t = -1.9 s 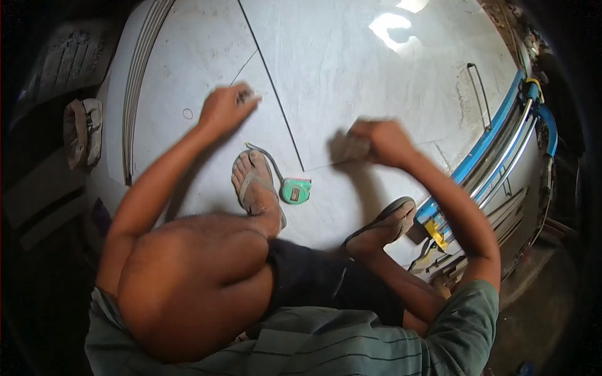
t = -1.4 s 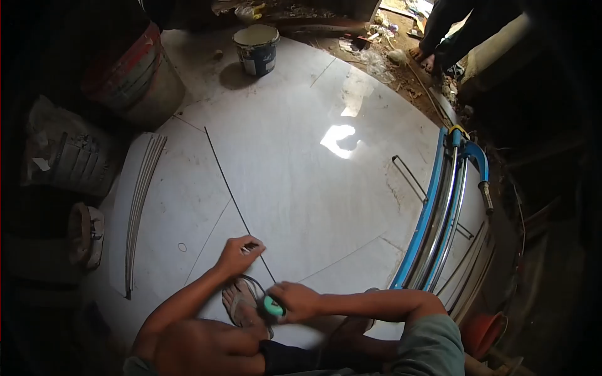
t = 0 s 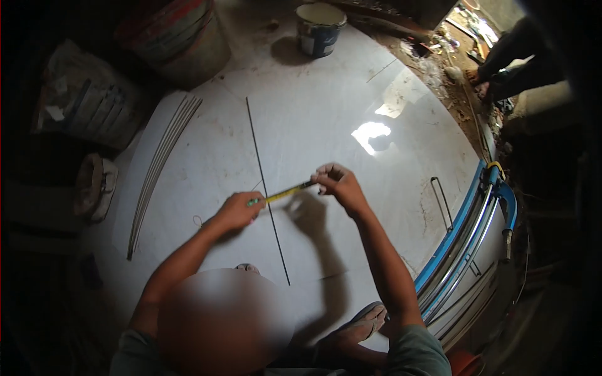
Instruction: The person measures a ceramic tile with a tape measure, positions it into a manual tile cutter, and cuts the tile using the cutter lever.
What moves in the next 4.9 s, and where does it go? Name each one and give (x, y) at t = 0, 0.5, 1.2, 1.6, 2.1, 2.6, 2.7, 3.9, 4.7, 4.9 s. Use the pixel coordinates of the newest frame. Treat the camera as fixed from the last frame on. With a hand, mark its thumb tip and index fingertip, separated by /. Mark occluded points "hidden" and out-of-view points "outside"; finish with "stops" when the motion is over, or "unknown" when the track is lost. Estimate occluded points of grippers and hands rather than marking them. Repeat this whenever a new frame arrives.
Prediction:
green tape measure: (250, 203) (229, 162) (222, 150) (230, 140) (224, 130) (222, 131) (223, 132) stops
left hand: (262, 204)/(260, 208) (236, 142)/(239, 151) (232, 134)/(234, 141) (243, 128)/(244, 135) (237, 116)/(234, 118) (240, 114)/(238, 114) stops
right hand: (315, 176)/(317, 177) (280, 115)/(286, 92) (280, 111)/(288, 92) (283, 107)/(282, 103) (277, 105)/(277, 103) (275, 106)/(275, 105) stops

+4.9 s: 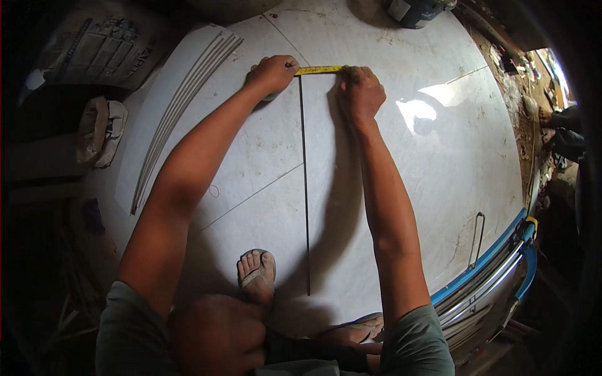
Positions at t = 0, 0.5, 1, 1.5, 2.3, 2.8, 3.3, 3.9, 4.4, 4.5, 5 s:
green tape measure: (268, 91) (267, 92) (270, 84) (278, 116) (274, 293) stops
left hand: (295, 69)/(291, 69) (294, 68)/(292, 68) (294, 70)/(292, 70) (302, 103)/(300, 102) (302, 293)/(300, 291) (307, 297)/(304, 293) stops
right hand: (344, 79)/(347, 71) (344, 78)/(346, 72) (345, 74)/(348, 71) (357, 118)/(359, 109) (342, 300)/(342, 299) (346, 305)/(344, 301) stops

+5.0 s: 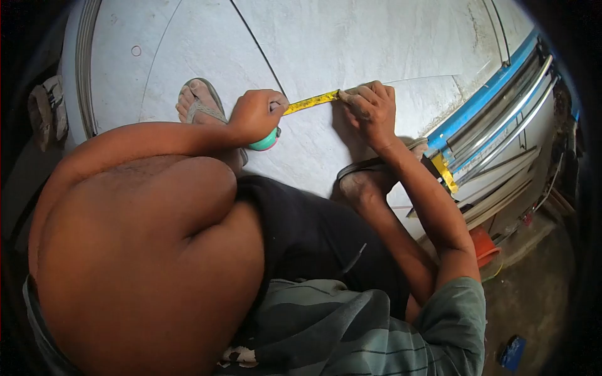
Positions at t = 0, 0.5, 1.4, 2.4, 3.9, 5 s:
green tape measure: (264, 139) (262, 138) hidden (178, 61) stops
large white ceramic tile: (362, 25) (362, 25) (362, 25) outside (477, 27) (488, 45)
left hand: (284, 106)/(283, 109) (288, 107)/(283, 109) (216, 62)/(210, 48) (284, 32)/(260, 54) outside outside
right hand: (347, 109)/(343, 98) (347, 112)/(347, 103) (488, 110)/(488, 97) (456, 6)/(466, 23) (474, 117)/(460, 124) (461, 139)/(478, 144)

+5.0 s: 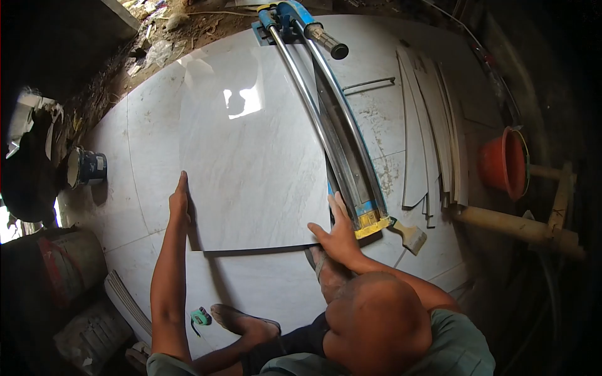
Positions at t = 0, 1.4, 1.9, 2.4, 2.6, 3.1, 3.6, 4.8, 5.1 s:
large white ceramic tile: (252, 150) (260, 144) (278, 145) (297, 147) (291, 134) (289, 127) (295, 130) (293, 134) (299, 135)
blue tile cutter lever with black grip: (316, 33) hidden hidden hidden (327, 24) (338, 62) (316, 34) stops
left hand: (185, 173)/(189, 187) (190, 156)/(189, 170) unknown
right hand: (316, 221)/(333, 196) (313, 5)/(329, 1) unknown

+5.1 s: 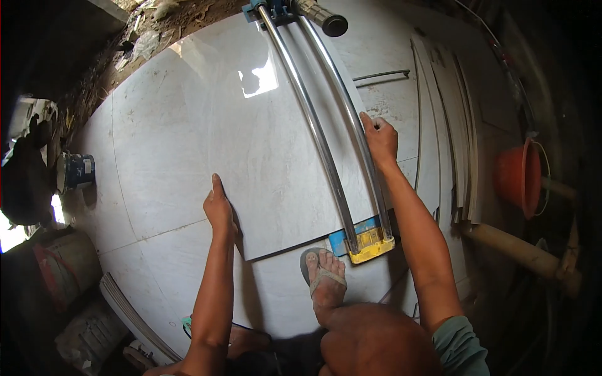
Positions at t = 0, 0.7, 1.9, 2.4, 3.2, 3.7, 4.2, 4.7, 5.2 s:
blue tile cutter lever with black grip: (310, 8) (310, 8) (313, 6) outside (324, 12) (319, 8) stops
left hand: (215, 174)/(228, 194) (215, 171)/(226, 192) (216, 171)/(229, 189) (217, 171)/(231, 182) (216, 171)/(227, 192) stops
right hand: (362, 115)/(368, 131) (362, 110)/(370, 130) (318, 12)/outside (325, 12)/(326, 1) (325, 13)/(325, 2) (325, 12)/(322, 0) (324, 12)/outside (323, 14)/(321, 1) (360, 90)/(379, 84)

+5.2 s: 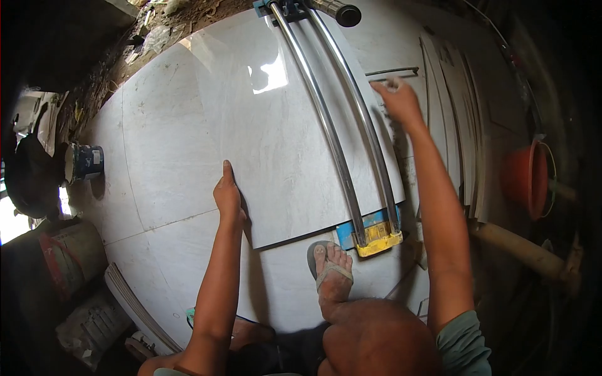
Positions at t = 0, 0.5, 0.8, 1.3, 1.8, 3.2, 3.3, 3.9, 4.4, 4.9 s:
large white ceramic tile: (303, 128) (303, 129) (302, 129) (303, 130) (303, 130) (310, 153) (310, 154) (309, 153) (302, 142) (286, 133)
left hand: (225, 162)/(238, 182) (224, 162)/(242, 175) (225, 162)/(242, 174) (225, 161)/(241, 174) (224, 162)/(240, 173) (227, 159)/(232, 167) (227, 160)/(232, 166) (226, 159)/(232, 165) (224, 160)/(236, 166) (221, 162)/(239, 176)
right hand: (370, 85)/(389, 80) (364, 97)/(367, 97) (365, 97)/(367, 97) (363, 96)/(368, 97) (363, 97)/(369, 98) (367, 120)/(380, 119) (366, 120)/(380, 118) (366, 119)/(380, 118) (371, 117)/(389, 108) outside/(323, 11)

